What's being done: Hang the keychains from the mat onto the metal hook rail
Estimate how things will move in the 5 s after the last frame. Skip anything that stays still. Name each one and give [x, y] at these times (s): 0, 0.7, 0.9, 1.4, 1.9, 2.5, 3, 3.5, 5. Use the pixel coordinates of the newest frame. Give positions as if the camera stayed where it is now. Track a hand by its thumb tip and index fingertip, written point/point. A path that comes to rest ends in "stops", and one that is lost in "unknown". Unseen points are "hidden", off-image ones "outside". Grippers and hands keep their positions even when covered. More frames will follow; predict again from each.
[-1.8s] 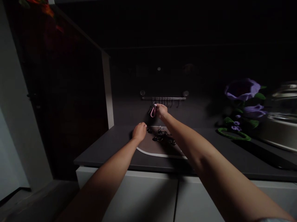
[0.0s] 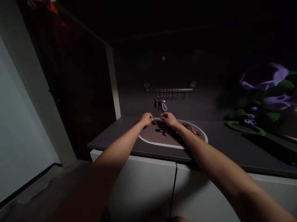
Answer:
small black key bunch: [154, 123] [153, 122] [152, 123] [153, 121] [154, 121] [156, 121] [158, 118] [162, 113] [163, 103]
left hand: [153, 120]/[153, 119] [153, 121]/[152, 122] [152, 120]/[152, 120] [154, 116]/[154, 117] [155, 115]/[154, 115] [156, 115]/[155, 115] [155, 114]/[156, 114] [157, 116]/[157, 117] [156, 118]/[156, 120]
right hand: [162, 118]/[160, 117] [160, 124]/[157, 123] [160, 124]/[157, 124] [159, 123]/[157, 123] [159, 117]/[157, 115] [157, 117]/[156, 117] [159, 114]/[158, 114] [163, 109]/[163, 110] [164, 95]/[163, 96]

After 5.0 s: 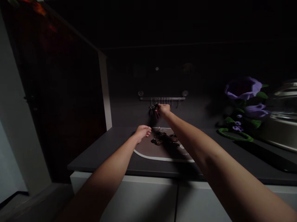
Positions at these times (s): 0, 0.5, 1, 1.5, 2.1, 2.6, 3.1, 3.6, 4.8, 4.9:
black fob keychain: [154, 141] [154, 141] [154, 141] [154, 141] [156, 140] [154, 135] [154, 133] [155, 133] [164, 116] [163, 113]
left hand: [151, 128]/[151, 129] [150, 128]/[151, 129] [153, 130]/[152, 130] [157, 138]/[154, 138] [154, 138]/[153, 138] [153, 130]/[152, 131] [153, 129]/[152, 129] [154, 128]/[153, 128] [155, 130]/[154, 132] [154, 130]/[154, 132]
right hand: [158, 104]/[157, 105] [158, 108]/[158, 107] [158, 118]/[158, 118] [160, 132]/[158, 130] [159, 133]/[157, 132] [158, 133]/[156, 132] [155, 130]/[154, 130] [156, 129]/[155, 129] [163, 111]/[164, 113] [163, 109]/[164, 110]

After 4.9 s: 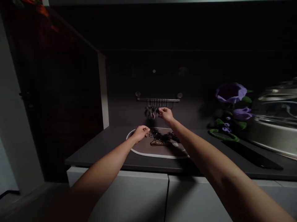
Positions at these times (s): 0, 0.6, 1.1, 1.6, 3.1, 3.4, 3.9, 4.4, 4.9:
small metal ring keychain: [155, 133] [155, 133] [155, 133] [155, 133] [155, 133] [154, 131] [155, 128] [158, 123] [159, 123]
left hand: [150, 130]/[149, 131] [149, 129]/[149, 130] [150, 130]/[149, 130] [149, 129]/[148, 130] [154, 128]/[155, 128] [154, 128]/[154, 129] [155, 124]/[156, 124] [157, 120]/[158, 120] [159, 120]/[159, 119]
right hand: [158, 109]/[159, 110] [156, 104]/[156, 105] [156, 107]/[155, 107] [157, 108]/[156, 108] [162, 129]/[159, 128] [161, 130]/[159, 130] [161, 129]/[159, 129] [159, 122]/[158, 120] [159, 121]/[160, 121]

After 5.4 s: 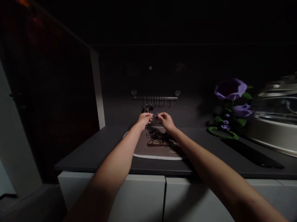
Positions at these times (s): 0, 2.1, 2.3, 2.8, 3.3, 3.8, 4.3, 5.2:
small metal ring keychain: [156, 118] [155, 110] stops
left hand: [153, 115]/[154, 115] [148, 121]/[149, 120] [149, 122]/[150, 122] [150, 126]/[151, 125] [151, 129]/[153, 127] [154, 132]/[154, 133] [154, 132]/[154, 134] [150, 124]/[151, 125]
right hand: [157, 115]/[158, 116] [156, 108]/[156, 108] [155, 109]/[156, 108] [156, 111]/[156, 109] [158, 119]/[156, 117] [161, 128]/[157, 125] [160, 129]/[156, 126] [159, 129]/[155, 126]

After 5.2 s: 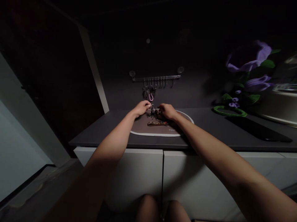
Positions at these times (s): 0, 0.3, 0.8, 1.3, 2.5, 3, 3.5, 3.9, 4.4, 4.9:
black strap keychain: [155, 112] [155, 111] [155, 108] [157, 107] [163, 99] [163, 92] [160, 93] stops
left hand: [151, 106]/[151, 107] [150, 103]/[151, 104] [151, 101]/[151, 101] [156, 101]/[154, 101] [153, 102]/[154, 101] [150, 104]/[152, 103] stops
right hand: [161, 110]/[157, 108] [161, 110]/[156, 107] [158, 104]/[156, 102] [157, 103]/[157, 103] [165, 91]/[165, 93] [164, 81]/[164, 83] [162, 82]/[162, 84] [161, 83]/[160, 85] [161, 83]/[160, 85] [160, 87]/[160, 88]

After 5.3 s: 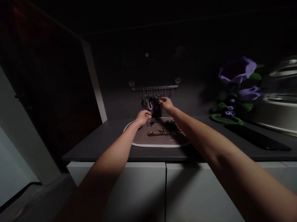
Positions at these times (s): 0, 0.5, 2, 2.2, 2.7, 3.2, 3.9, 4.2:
brown leather strap keychain: [155, 133] [155, 133] [155, 128] [154, 128] [155, 127] stops
left hand: [151, 117]/[152, 115] [157, 126]/[158, 124] [151, 111]/[150, 112] [149, 108]/[148, 110] [148, 106]/[147, 108] [151, 105]/[149, 107] [148, 105]/[147, 107] [147, 105]/[147, 107]
right hand: [159, 101]/[160, 98] [161, 107]/[160, 104] [160, 118]/[157, 116] [158, 117]/[156, 115] [157, 113]/[158, 115] [156, 116]/[157, 114] [156, 116]/[157, 113] [158, 113]/[157, 113]

